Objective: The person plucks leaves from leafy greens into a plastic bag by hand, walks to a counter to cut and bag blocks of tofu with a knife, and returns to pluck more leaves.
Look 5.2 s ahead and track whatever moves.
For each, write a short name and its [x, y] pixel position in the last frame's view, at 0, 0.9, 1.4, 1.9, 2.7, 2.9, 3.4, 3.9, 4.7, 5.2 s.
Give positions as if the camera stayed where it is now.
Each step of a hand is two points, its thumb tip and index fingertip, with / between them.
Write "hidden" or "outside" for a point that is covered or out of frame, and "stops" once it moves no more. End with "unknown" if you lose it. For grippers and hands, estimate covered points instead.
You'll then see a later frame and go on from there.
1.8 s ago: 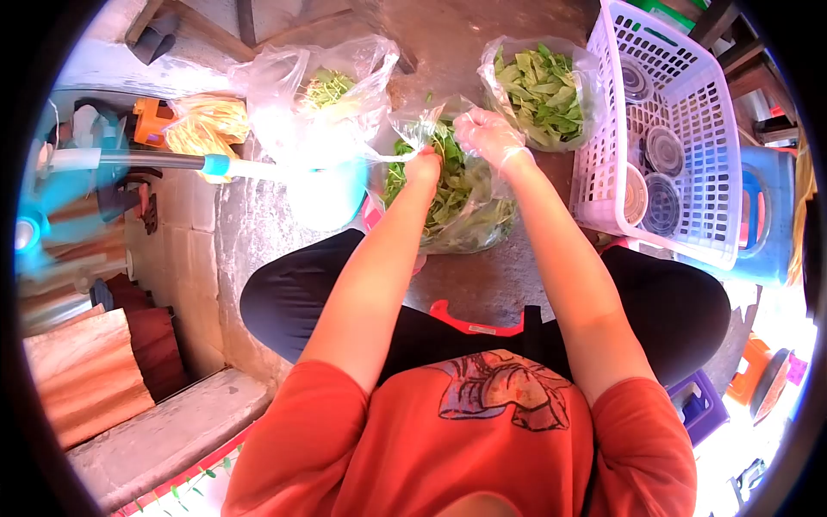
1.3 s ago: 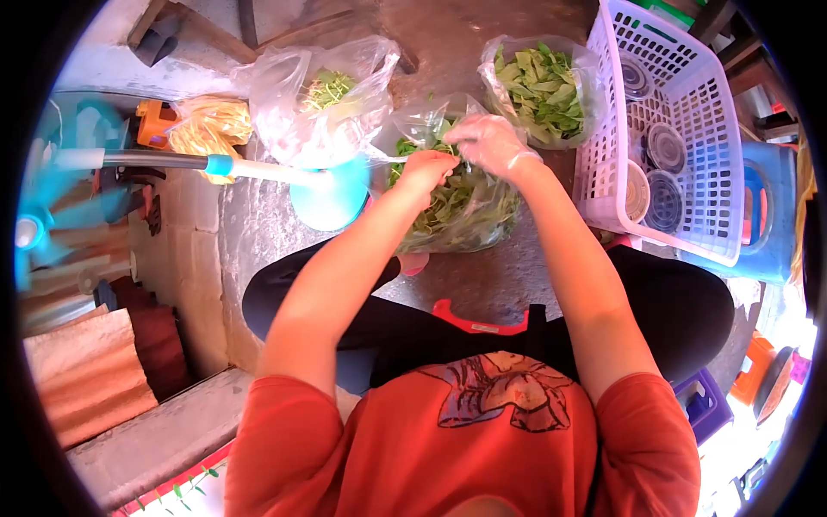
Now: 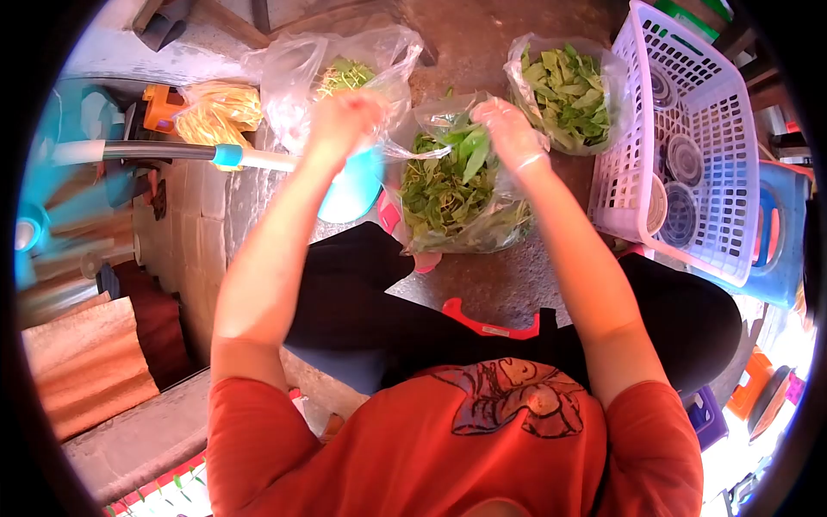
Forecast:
large clear bag of leafy greens: [455, 184] [455, 184] [465, 181] [456, 185] [445, 170] [452, 177] [461, 180] [453, 177] [459, 187] [476, 193]
left hand: [382, 110]/[382, 106] [423, 111]/[426, 78] [411, 90]/[409, 80] [403, 98]/[407, 94] [391, 81]/[387, 73] [446, 161]/[452, 156] [465, 165]/[469, 159] [445, 149]/[446, 142] [443, 139]/[445, 143] [466, 176]/[471, 170]
right hand: [482, 112]/[474, 118] [465, 78]/[465, 72] [480, 141]/[482, 128] [476, 142]/[466, 129] [484, 219]/[473, 216] [485, 185]/[475, 181] [492, 171]/[489, 155] [488, 175]/[488, 155] [487, 170]/[492, 166] [502, 170]/[502, 164]

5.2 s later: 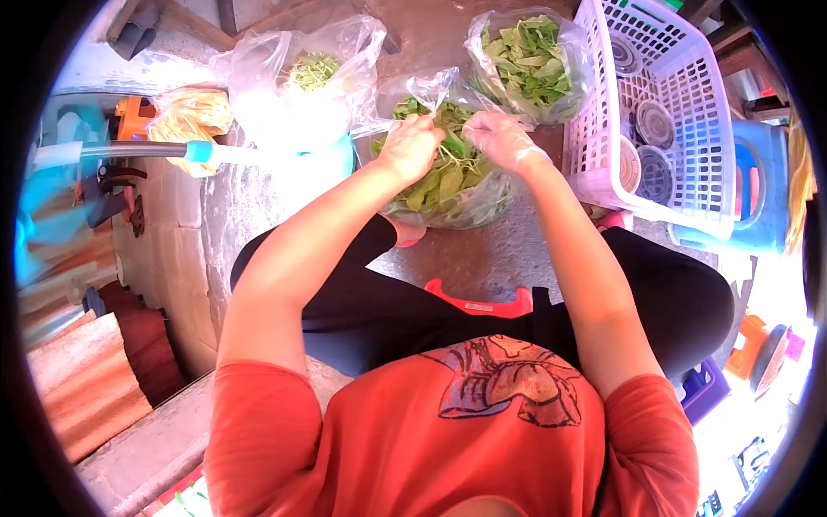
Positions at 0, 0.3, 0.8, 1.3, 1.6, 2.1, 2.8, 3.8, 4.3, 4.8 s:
leafy green sprig: [452, 141] [449, 145] [429, 121] [432, 118] [416, 116] [419, 95] hidden hidden hidden hidden
leafy green sprig: hidden hidden hidden hidden hidden hidden [438, 100] [438, 141] [440, 137] [425, 139]
left hand: [433, 149]/[438, 143] [416, 142]/[415, 139] [407, 123]/[406, 127] [401, 114]/[401, 118] [409, 104]/[411, 109] [409, 106]/[410, 109] [431, 131]/[431, 135] [424, 118]/[421, 130] [434, 117]/[420, 136] [413, 123]/[415, 132]
right hand: [468, 138]/[468, 134] [473, 169]/[473, 156] [436, 116]/[431, 106] [460, 81]/[451, 90] [426, 101]/[416, 107] [484, 97]/[491, 99] [436, 142]/[444, 144] [435, 119]/[433, 114] [444, 103]/[442, 104] [430, 116]/[428, 113]

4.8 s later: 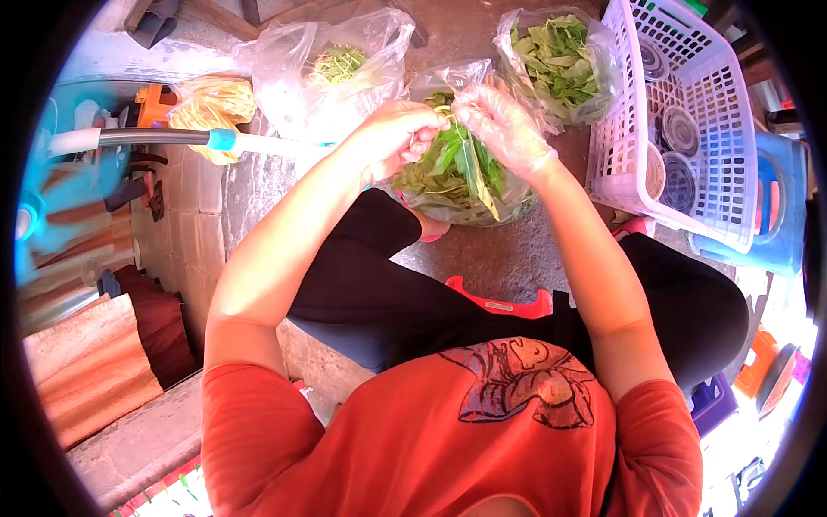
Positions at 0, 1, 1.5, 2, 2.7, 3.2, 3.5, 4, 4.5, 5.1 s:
leafy green sprig: [455, 136] [405, 80] hidden hidden hidden hidden hidden hidden hidden hidden
left hand: [443, 119]/[445, 129] [412, 63]/[413, 72] [323, 29]/[321, 35] [430, 75]/[434, 67] [434, 102]/[450, 106] [446, 116]/[447, 130] [447, 115]/[443, 127] [359, 48]/[364, 53] [320, 39]/[304, 25] [380, 227]/[382, 122]
right hand: [460, 113]/[458, 109] [588, 24]/[586, 31] [567, 13]/[568, 22] [503, 160]/[501, 154] [463, 153]/[430, 139] [467, 123]/[455, 110] [478, 120]/[477, 124] [495, 137]/[491, 139] [562, 23]/[580, 15] [583, 28]/outside

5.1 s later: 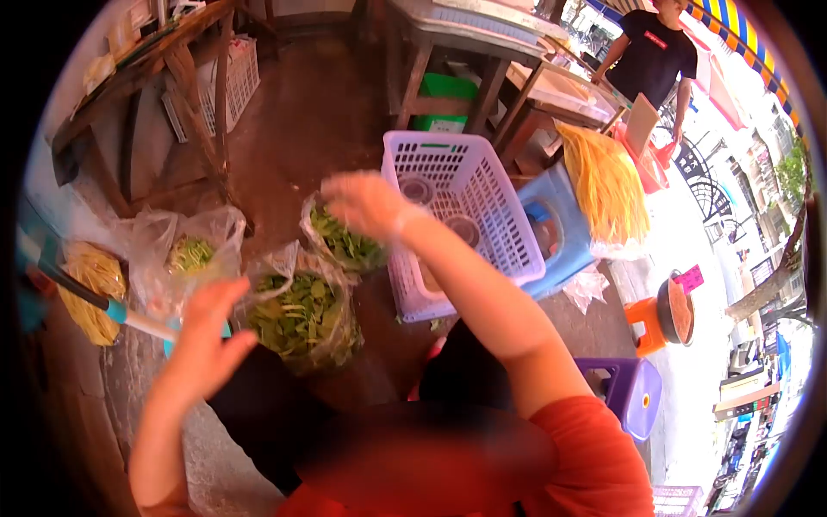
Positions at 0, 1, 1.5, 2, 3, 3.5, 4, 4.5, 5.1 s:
left hand: [251, 345]/[243, 287] [254, 340]/[254, 322] [239, 195]/[236, 194] outside [245, 13]/[242, 21] [256, 9]/[255, 17] outside outside outside
right hand: [333, 210]/[329, 189] [378, 234]/[374, 231] [577, 414]/[574, 416] [593, 272]/[588, 269] outside outside outside outside outside

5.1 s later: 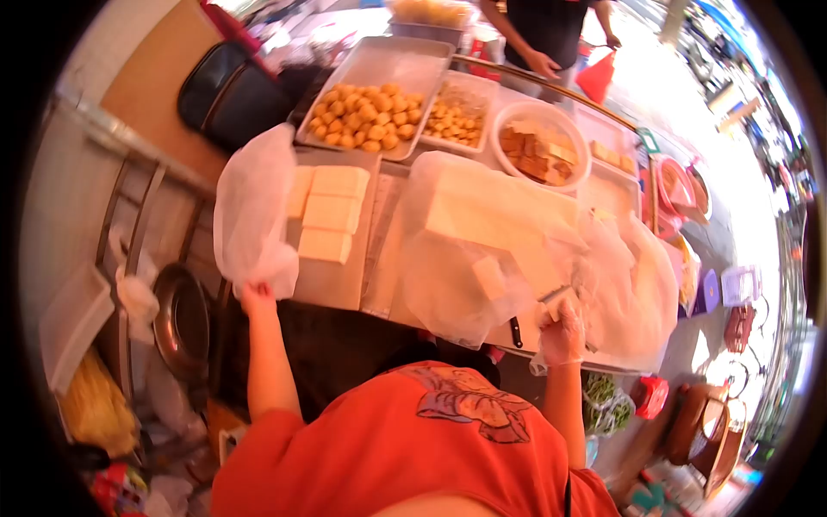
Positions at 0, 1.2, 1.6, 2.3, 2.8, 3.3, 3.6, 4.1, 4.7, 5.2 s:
metal tofu scraper: [556, 296] [670, 351] [641, 335] [540, 312] stops
white mesh cloth: [256, 213] [260, 233] stops
white mesh cloth: [476, 246] [476, 246] [476, 246] [476, 246] [476, 246] [476, 246] [476, 246] [476, 246] [475, 243] [452, 235]
white mesh cloth: [623, 284] [623, 284] [623, 284] [623, 284] [623, 284] [623, 284] [635, 292] [562, 223] [674, 310] [669, 412]
thin clear plastic bag: hidden [582, 305] [572, 305] [473, 249] [434, 299] [493, 234] [500, 244] [445, 230] [494, 243] [455, 213]
left hand: [244, 278]/[248, 277] [542, 312]/[548, 305] [580, 275]/[588, 273] [441, 256]/[443, 254] [365, 267]/[380, 271] [451, 188]/[493, 149] [406, 196]/[472, 163] [375, 205]/[423, 173] [508, 254]/[502, 220] [458, 204]/[460, 199]
right hand: [565, 301]/[565, 298] [666, 379]/[665, 369] [653, 364]/[648, 352] [570, 315]/[584, 309] [489, 300]/[485, 292] [505, 288]/[492, 279] [624, 242]/[628, 246] [469, 241]/[479, 217] [687, 369]/[692, 369] [694, 399]/[698, 402]

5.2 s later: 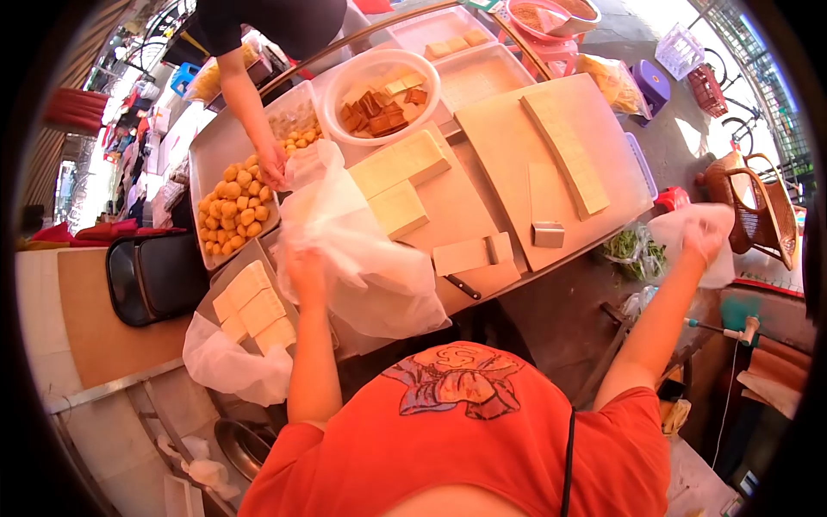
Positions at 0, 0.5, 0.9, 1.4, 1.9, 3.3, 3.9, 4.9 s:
white mesh cloth: [349, 252] [323, 282] [327, 289] [309, 302] stops
white mesh cloth: [693, 239] [589, 129] [577, 135] stops
thin clear plastic bag: [308, 258] [274, 342] [274, 365] [253, 343] [254, 386] [261, 367] [258, 365] [267, 356]
black-handled knife: [457, 283] [457, 283] [457, 283] [457, 283] [457, 283] [505, 258] [453, 227] [378, 240]
left hand: [308, 245]/[307, 239] [260, 327]/[255, 318] [249, 348]/[247, 340] [205, 355]/[217, 308] [212, 376]/[216, 342] [216, 362]/[231, 323] [215, 361]/[229, 321] [225, 343]/[245, 309]
right hand: [708, 215]/[716, 213] [549, 174]/[548, 153] [581, 229]/[593, 206] [340, 309]/[335, 298] [301, 400]/[305, 398] [509, 288]/[511, 278] [464, 268]/[462, 238] [398, 285]/[389, 260]

